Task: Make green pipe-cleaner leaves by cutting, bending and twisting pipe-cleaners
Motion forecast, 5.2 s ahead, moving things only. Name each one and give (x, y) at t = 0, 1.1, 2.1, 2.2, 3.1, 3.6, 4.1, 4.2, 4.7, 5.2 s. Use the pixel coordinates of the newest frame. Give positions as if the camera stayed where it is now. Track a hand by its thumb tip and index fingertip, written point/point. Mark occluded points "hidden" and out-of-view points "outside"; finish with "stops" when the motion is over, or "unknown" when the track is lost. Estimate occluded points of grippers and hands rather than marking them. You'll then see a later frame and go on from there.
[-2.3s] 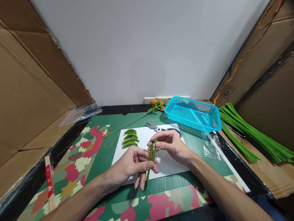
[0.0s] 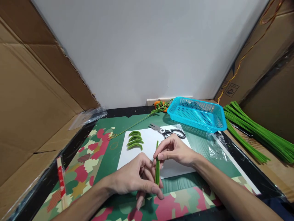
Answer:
black and white scissors: (166, 132) (164, 134) (159, 138) (159, 139) (160, 138) (160, 138) (160, 138) (160, 138) (158, 141) (159, 141)
bent green pipe cleaner: (158, 173) (146, 151) (128, 137) (129, 137) (133, 143) (133, 143) (133, 144) (133, 144) (133, 144) (134, 148)
left hand: (160, 195)/(158, 193) (152, 143)/(156, 146) (130, 134)/(131, 138) (130, 135)/(130, 140) (134, 133)/(136, 139) (141, 135)/(138, 137) (140, 135)/(141, 140) (141, 136)/(141, 140) (141, 137)/(143, 142) (142, 136)/(143, 144)
right hand: (158, 161)/(155, 158) (172, 139)/(169, 134) (172, 142)/(161, 132) (171, 143)/(160, 133) (171, 139)/(161, 132) (171, 139)/(161, 131) (171, 139)/(162, 131) (170, 140)/(162, 132) (169, 144)/(157, 131) (170, 146)/(160, 134)

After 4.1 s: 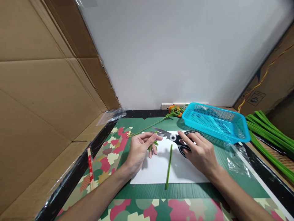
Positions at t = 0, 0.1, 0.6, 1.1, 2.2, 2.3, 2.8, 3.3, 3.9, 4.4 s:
black and white scissors: (176, 139) (176, 139) (174, 141) (175, 142) (175, 142) (175, 143) (175, 141) (183, 133) (182, 135) (183, 136)
bent green pipe cleaner: (152, 141) (152, 141) (152, 141) (153, 145) (154, 146) (154, 146) (153, 146) (157, 144) stops
right hand: (187, 142)/(179, 133) (186, 142)/(178, 134) (185, 146)/(174, 132) (185, 149)/(176, 135) (186, 150)/(176, 137) (187, 150)/(176, 137) (187, 147)/(176, 136) (192, 140)/(183, 128) (191, 143)/(184, 126) (191, 143)/(186, 126)

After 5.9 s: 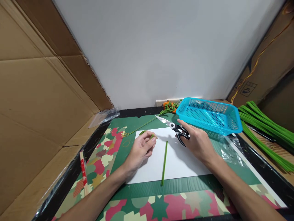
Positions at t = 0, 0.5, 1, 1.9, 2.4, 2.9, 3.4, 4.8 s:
black and white scissors: (176, 128) (176, 132) (172, 131) (168, 136) (168, 142) (173, 143) (176, 131) (175, 132)
bent green pipe cleaner: (150, 139) (149, 139) (137, 132) (137, 133) (136, 133) (139, 134) (137, 134) (152, 142)
left hand: (159, 137)/(157, 139) (159, 137)/(157, 142) (143, 128)/(146, 131) (145, 129)/(145, 132) (145, 129)/(144, 135) (148, 131)/(147, 139) (147, 130)/(145, 132) (159, 140)/(157, 148)
right hand: (183, 135)/(177, 121) (184, 138)/(177, 129) (181, 137)/(175, 128) (178, 142)/(170, 134) (171, 151)/(169, 150) (178, 154)/(176, 149) (184, 137)/(178, 129) (179, 136)/(176, 131)

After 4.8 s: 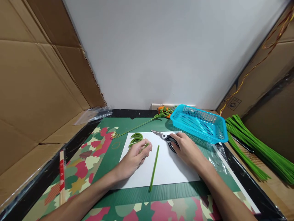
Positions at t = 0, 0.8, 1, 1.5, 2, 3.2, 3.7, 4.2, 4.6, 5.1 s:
bent green pipe cleaner: (145, 146) (148, 149) (148, 148) (146, 146) (145, 149) (156, 146) (169, 136) (163, 142) (158, 149) (156, 156)
short green pipe cleaner piece: hidden hidden hidden hidden hidden (145, 150) (146, 155) (146, 161) stops
left hand: (152, 144)/(148, 152) (155, 148)/(150, 158) (153, 149)/(152, 155) (153, 146)/(150, 152) (155, 148)/(154, 154) (153, 149)/(154, 144) (148, 142)/(149, 140) (145, 142)/(150, 142) (156, 162)/(159, 139) (156, 163)/(160, 153)
right hand: (172, 142)/(169, 137) (154, 153)/(156, 157) (152, 155)/(154, 156) (154, 150)/(156, 155) (153, 151)/(157, 157) (156, 143)/(155, 148) (165, 137)/(164, 133) (160, 141)/(159, 141) (156, 151)/(152, 152) (154, 159)/(157, 162)

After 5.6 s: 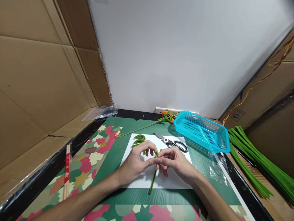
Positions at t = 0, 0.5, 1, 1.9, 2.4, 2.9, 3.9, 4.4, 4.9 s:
bent green pipe cleaner: (156, 157) (154, 154) (155, 146) (154, 148) (154, 148) (156, 151) (157, 152) (157, 150) (157, 149)
left hand: (160, 158)/(158, 155) (160, 153)/(156, 154) (156, 148)/(154, 152) (157, 150)/(155, 152) (159, 150)/(158, 152) (157, 149)/(159, 147) (159, 149)/(156, 144) (158, 150)/(153, 143) (159, 148)/(153, 143)
right hand: (156, 160)/(155, 166) (154, 165)/(151, 163) (154, 153)/(152, 156) (160, 152)/(154, 150) (160, 150)/(155, 149) (160, 153)/(154, 146) (162, 153)/(158, 155) (158, 148)/(161, 157) (163, 154)/(158, 150)

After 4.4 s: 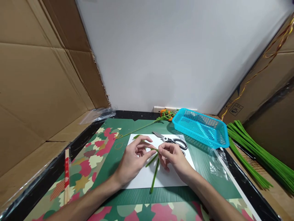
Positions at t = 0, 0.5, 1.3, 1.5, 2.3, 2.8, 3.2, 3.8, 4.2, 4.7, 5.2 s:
bent green pipe cleaner: (155, 150) (156, 148) (157, 152) (159, 151) (156, 151) (158, 152) (157, 151) (158, 155) (157, 154) (158, 160) (156, 156)
left hand: (156, 149)/(151, 142) (158, 148)/(152, 143) (158, 154)/(154, 148) (156, 153)/(159, 152) (158, 148)/(155, 144) (158, 153)/(158, 152) (159, 151)/(156, 149) (161, 154)/(158, 146) (157, 155)/(155, 153) (161, 159)/(159, 148) (158, 159)/(151, 148)
right hand: (156, 148)/(160, 156) (162, 153)/(157, 149) (159, 153)/(161, 157) (160, 154)/(160, 158) (161, 154)/(158, 154) (162, 154)/(159, 155) (162, 154)/(159, 155) (161, 156)/(158, 157) (157, 152)/(162, 160) (163, 159)/(161, 163) (157, 153)/(161, 164)

